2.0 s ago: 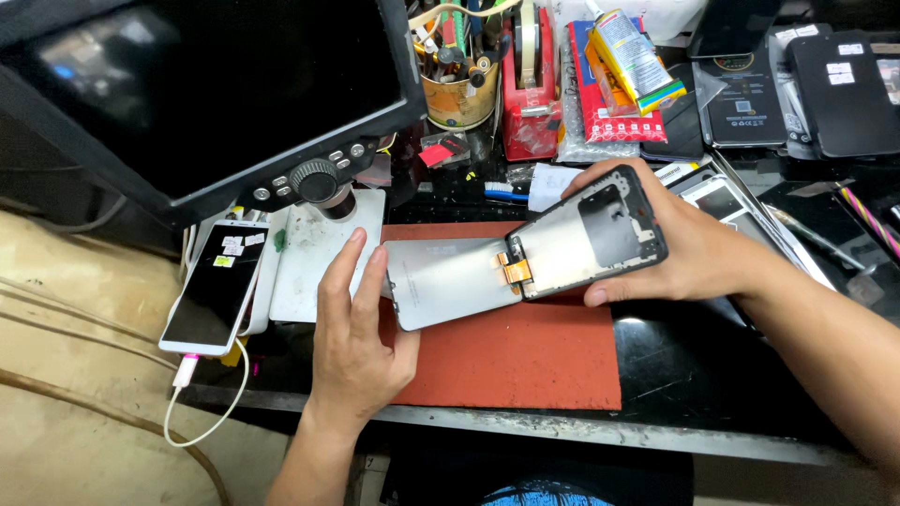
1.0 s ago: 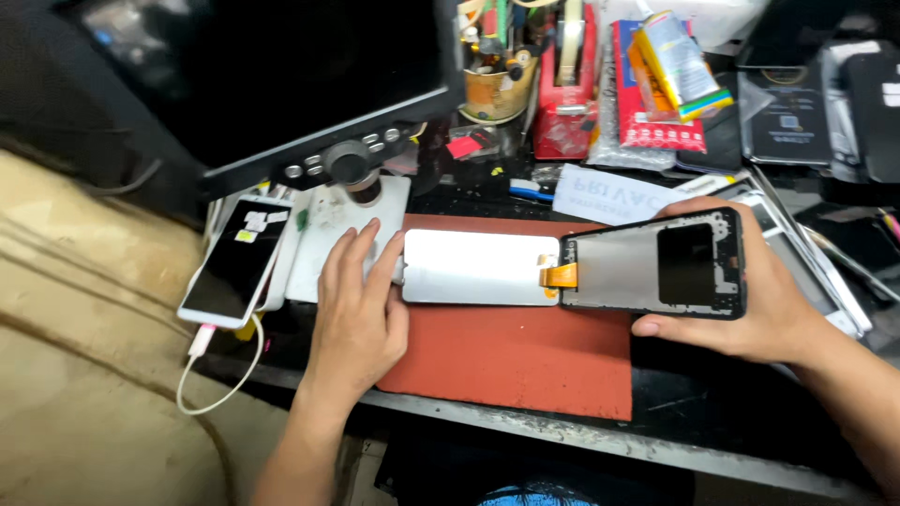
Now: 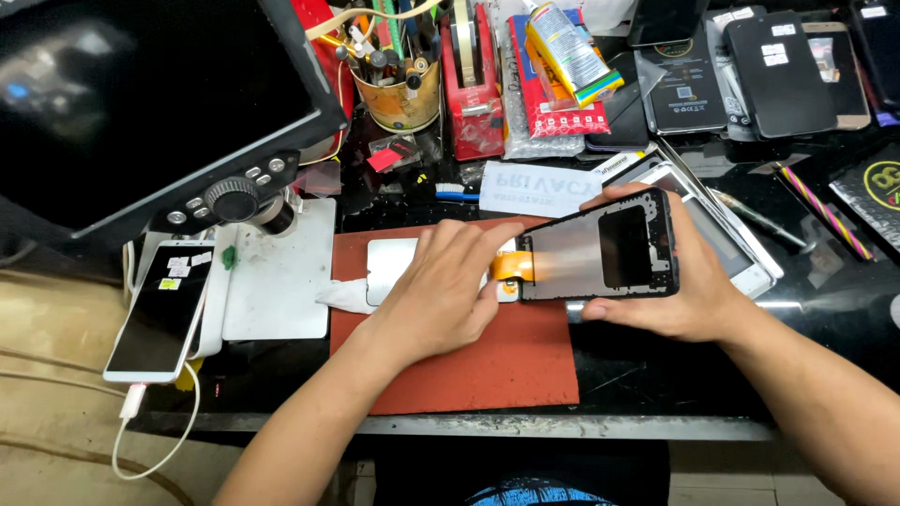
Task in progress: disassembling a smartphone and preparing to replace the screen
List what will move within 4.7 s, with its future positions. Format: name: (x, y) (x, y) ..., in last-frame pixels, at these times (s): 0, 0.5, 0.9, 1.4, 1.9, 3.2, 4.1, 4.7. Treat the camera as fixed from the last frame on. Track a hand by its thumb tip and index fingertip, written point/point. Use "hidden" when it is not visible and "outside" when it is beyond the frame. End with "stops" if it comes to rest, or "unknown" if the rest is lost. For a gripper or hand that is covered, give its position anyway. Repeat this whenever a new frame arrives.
black phone mid-frame with battery: (598, 250) (597, 254) (661, 267) (671, 277) (670, 267) (709, 241) (670, 250) (631, 307)
screen panel with orange flex cable: (439, 271) (441, 271) (455, 258) (449, 261) (444, 250) (413, 216) (408, 207) (381, 217)
left hand: (492, 284)/(518, 235) (485, 310)/(486, 238) (489, 297)/(501, 217) (481, 304)/(477, 209) (473, 293)/(466, 203) (428, 245)/(438, 168) (422, 239)/(416, 147) (588, 280)/(608, 245)
right hand: (592, 314)/(613, 196) (592, 320)/(614, 201) (652, 332)/(696, 200) (663, 346)/(729, 209) (655, 340)/(737, 203) (686, 301)/(773, 170) (653, 316)/(722, 191) (602, 368)/(635, 270)

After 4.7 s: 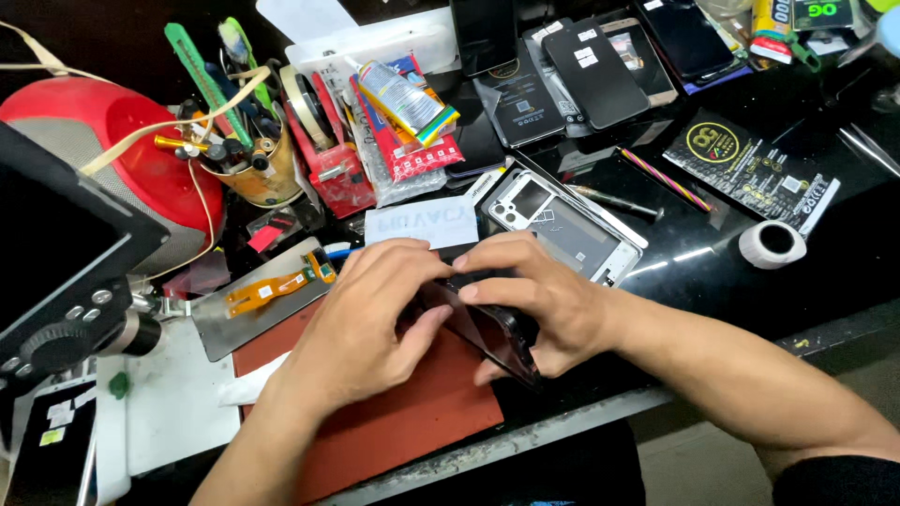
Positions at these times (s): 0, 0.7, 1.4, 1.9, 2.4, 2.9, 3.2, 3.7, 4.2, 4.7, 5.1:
black phone mid-frame with battery: (485, 326) (437, 254) (433, 222) (431, 215) (459, 231) (422, 246) (438, 241) (434, 255) (434, 257) (434, 257) (410, 246)
left hand: (443, 311)/(449, 275) (422, 286)/(408, 286) (464, 317)/(411, 231) (455, 314)/(415, 224) (383, 274)/(357, 195) (345, 239)/(323, 208) (378, 256)/(349, 244) (410, 263)/(388, 246) (414, 264)/(396, 252) (414, 265)/(392, 253) (375, 237)/(329, 213)
right hand: (483, 388)/(470, 294) (472, 262)/(459, 231) (460, 250)/(437, 268) (450, 247)/(423, 264) (464, 270)/(435, 278) (500, 225)/(460, 231) (499, 211)/(509, 165) (484, 217)/(508, 190) (482, 217)/(505, 192) (477, 218)/(502, 192) (475, 266)/(496, 223)

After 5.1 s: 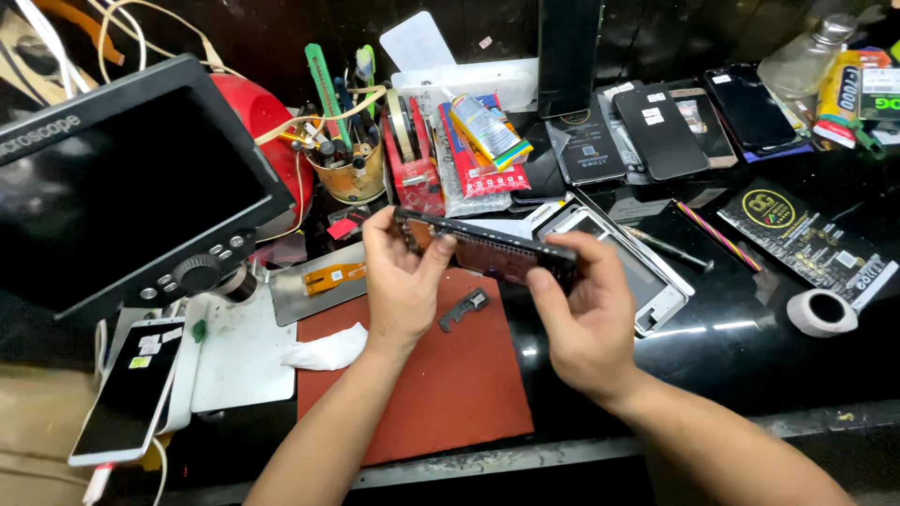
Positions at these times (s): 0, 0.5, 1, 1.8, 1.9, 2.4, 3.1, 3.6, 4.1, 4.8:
black phone mid-frame with battery: (485, 250) (466, 291) (464, 284) (469, 300) (463, 297) (440, 287) (422, 250) (451, 251) (455, 234) (457, 236)
left hand: (456, 238)/(418, 213) (445, 250)/(452, 203) (446, 245)/(456, 208) (452, 250)/(446, 216) (445, 247)/(436, 213) (423, 238)/(412, 215) (380, 243)/(414, 197) (377, 226)/(437, 231) (441, 242)/(437, 223) (440, 243)/(440, 225)
right hand: (541, 275)/(566, 241) (461, 396)/(492, 338) (452, 381)/(487, 318) (467, 401)/(447, 397) (473, 408)/(444, 393) (457, 394)/(428, 381) (433, 353)/(409, 336) (450, 240)/(480, 164) (458, 231)/(496, 185) (462, 234)/(503, 191)

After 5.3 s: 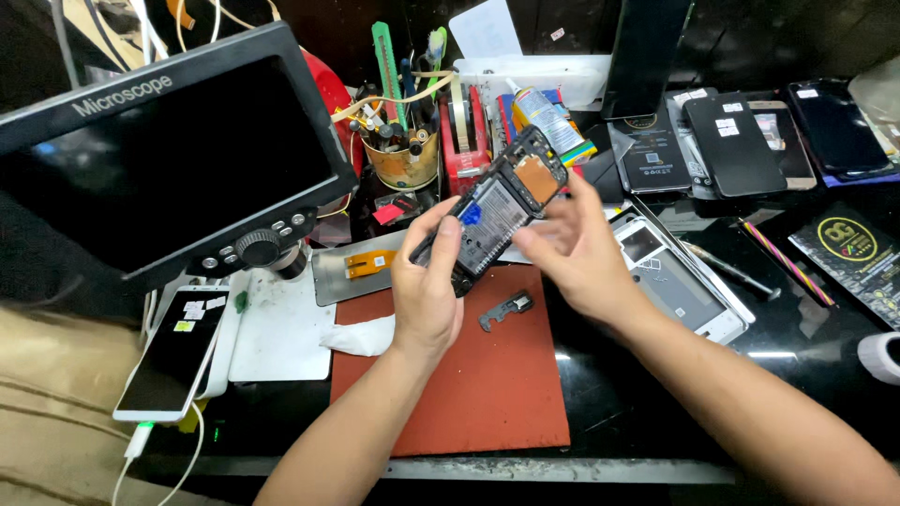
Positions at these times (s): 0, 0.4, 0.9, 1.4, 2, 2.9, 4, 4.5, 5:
black phone mid-frame with battery: (489, 211) (514, 205) (498, 222) (437, 217) (475, 233) (472, 239) (468, 294) (464, 303) (477, 318)
small black speaker bracket: (505, 309) (505, 309) (505, 309) (505, 309) (505, 309) hidden (642, 240) stops
thin metal scraping tool: hidden hidden hidden hidden hidden (717, 234) (667, 237) (551, 282) (537, 293)
left hand: (459, 222)/(464, 203) (468, 234)/(463, 204) (523, 281)/(476, 205) (464, 272)/(455, 212) (487, 280)/(485, 234) (490, 295)/(500, 238) (495, 331)/(476, 250) (504, 327)/(465, 263) (505, 329)/(472, 286)
right hand: (518, 235)/(562, 169) (522, 231)/(530, 202) (533, 264)/(534, 226) (717, 247)/(710, 237) (706, 256)/(706, 258) (727, 238)/(737, 242) (649, 257)/(658, 237) (586, 309)/(563, 267) (559, 318)/(544, 298)

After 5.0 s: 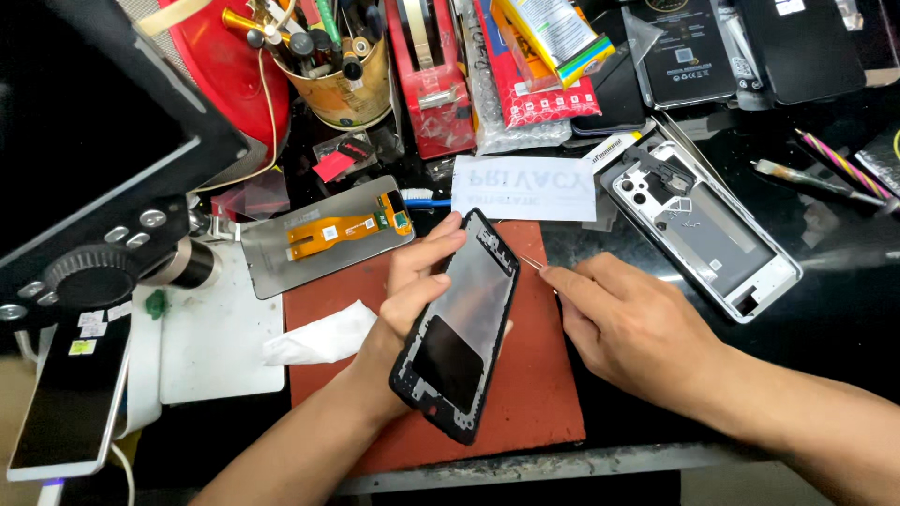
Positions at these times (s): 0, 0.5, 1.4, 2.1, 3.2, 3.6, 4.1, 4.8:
black phone mid-frame with battery: (457, 323) (476, 332) (486, 341) (497, 350) (508, 345) (489, 341) (412, 406) (400, 395)
thin metal scraping tool: (534, 264) (522, 247) (496, 224) (531, 254) (527, 267) (514, 232) (552, 230) (522, 264)
left hand: (496, 326)/(446, 287) (499, 328)/(464, 300) (495, 329)/(480, 318) (498, 322)/(490, 327) (506, 317)/(499, 324) (511, 331)/(481, 319) (504, 380)/(347, 417) (491, 372)/(331, 419)
right hand: (564, 295)/(544, 272) (558, 287)/(530, 260) (548, 271)/(514, 235) (555, 279)/(526, 259) (561, 286)/(532, 271) (540, 262)/(515, 242) (595, 267)/(581, 238) (587, 300)/(544, 281)

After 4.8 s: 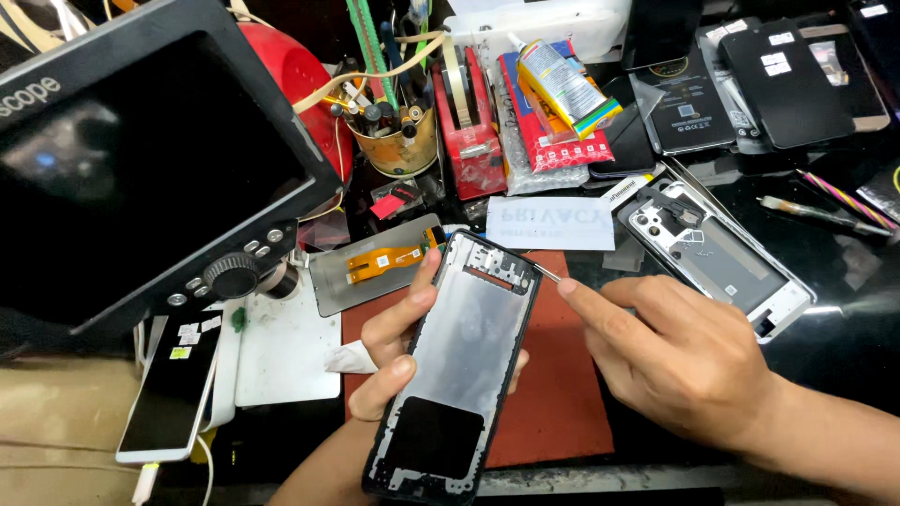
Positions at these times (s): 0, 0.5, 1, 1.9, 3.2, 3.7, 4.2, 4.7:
black phone mid-frame with battery: (454, 365) (483, 356) (478, 350) (480, 362) (489, 376) (484, 384) (475, 392) (454, 399)
thin metal scraping tool: (548, 274) (523, 255) (525, 257) (527, 270) hidden (508, 267) (503, 271) (553, 271)
left hand: (524, 360)/(410, 367) (531, 338)/(447, 356) (503, 340)/(453, 319) (509, 339)/(458, 348) (522, 352)/(473, 366) (524, 354)/(461, 373) (525, 362)/(454, 376) (523, 362)/(398, 394)
right hand: (603, 305)/(566, 286) (566, 285)/(537, 267) (557, 276)/(532, 265) (567, 294)/(532, 275) (556, 293)/(526, 266) (555, 299)/(520, 277) (556, 300)/(515, 280) (588, 298)/(574, 271)

